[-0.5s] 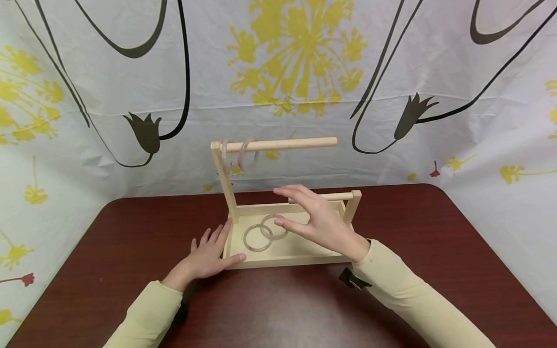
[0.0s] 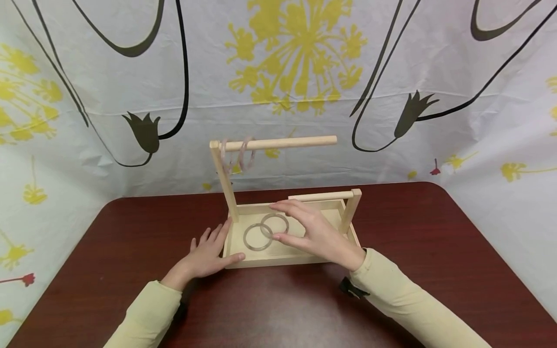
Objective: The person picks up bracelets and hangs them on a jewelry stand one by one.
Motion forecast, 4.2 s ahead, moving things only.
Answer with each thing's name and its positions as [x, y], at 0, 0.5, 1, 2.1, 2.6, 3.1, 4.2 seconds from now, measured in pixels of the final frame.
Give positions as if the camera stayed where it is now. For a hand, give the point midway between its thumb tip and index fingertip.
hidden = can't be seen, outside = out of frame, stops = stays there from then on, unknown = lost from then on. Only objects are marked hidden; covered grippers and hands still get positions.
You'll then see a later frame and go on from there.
right hand: [276, 222] [273, 233] [273, 231] [274, 221] [273, 224] [271, 231] [268, 236]

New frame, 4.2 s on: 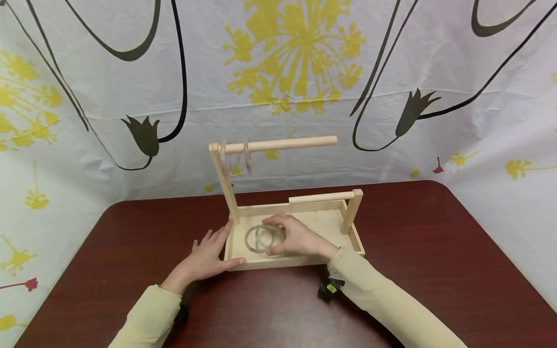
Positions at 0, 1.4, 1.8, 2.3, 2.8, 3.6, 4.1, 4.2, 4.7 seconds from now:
pale translucent bangle bracelet: [271, 236] [283, 235] [289, 233] [295, 226] [304, 215] [325, 200] [336, 188] [338, 184] [344, 170]
right hand: [269, 238] [280, 235] [286, 234] [291, 228] [301, 216] [323, 201] [334, 188] [337, 185] [343, 170]

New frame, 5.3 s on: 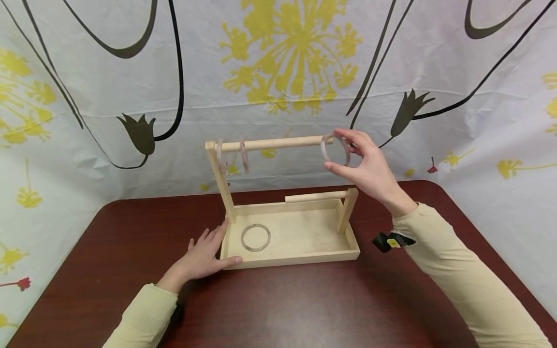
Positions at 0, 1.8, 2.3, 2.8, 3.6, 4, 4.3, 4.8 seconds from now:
pale translucent bangle bracelet: [335, 151] [300, 147] [290, 147] [284, 148] [270, 150] [268, 150] stops
right hand: [336, 148] [302, 147] [293, 146] [287, 145] [272, 147] stops

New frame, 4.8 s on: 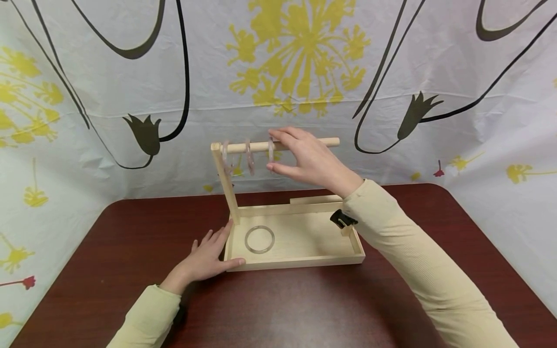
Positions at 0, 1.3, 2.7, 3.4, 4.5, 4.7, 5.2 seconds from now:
right hand: [274, 149] [288, 182] [264, 225] [259, 236] stops

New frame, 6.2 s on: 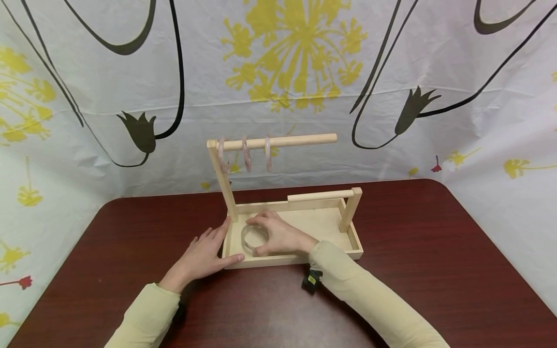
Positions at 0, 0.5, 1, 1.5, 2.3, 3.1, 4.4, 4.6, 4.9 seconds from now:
grayish-pink translucent bangle bracelet: [255, 237] [254, 231] [253, 229] [252, 230] [262, 223] [293, 213] [329, 195] [331, 187] [336, 173]
right hand: [255, 238] [253, 232] [253, 230] [252, 231] [261, 223] [293, 214] [332, 195] [335, 188] [339, 174]

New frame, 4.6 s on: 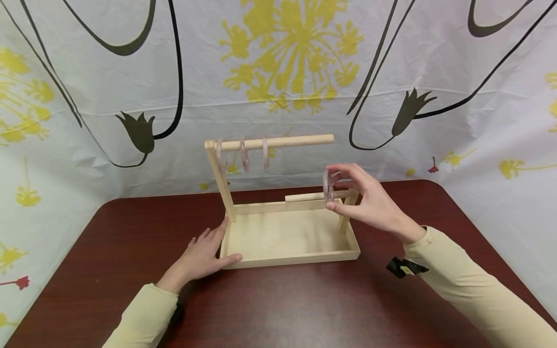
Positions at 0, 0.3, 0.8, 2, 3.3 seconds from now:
grayish-pink translucent bangle bracelet: [328, 187] [332, 173] [334, 148] [303, 149] hidden
right hand: [332, 188] [336, 173] [337, 148] [309, 146] unknown

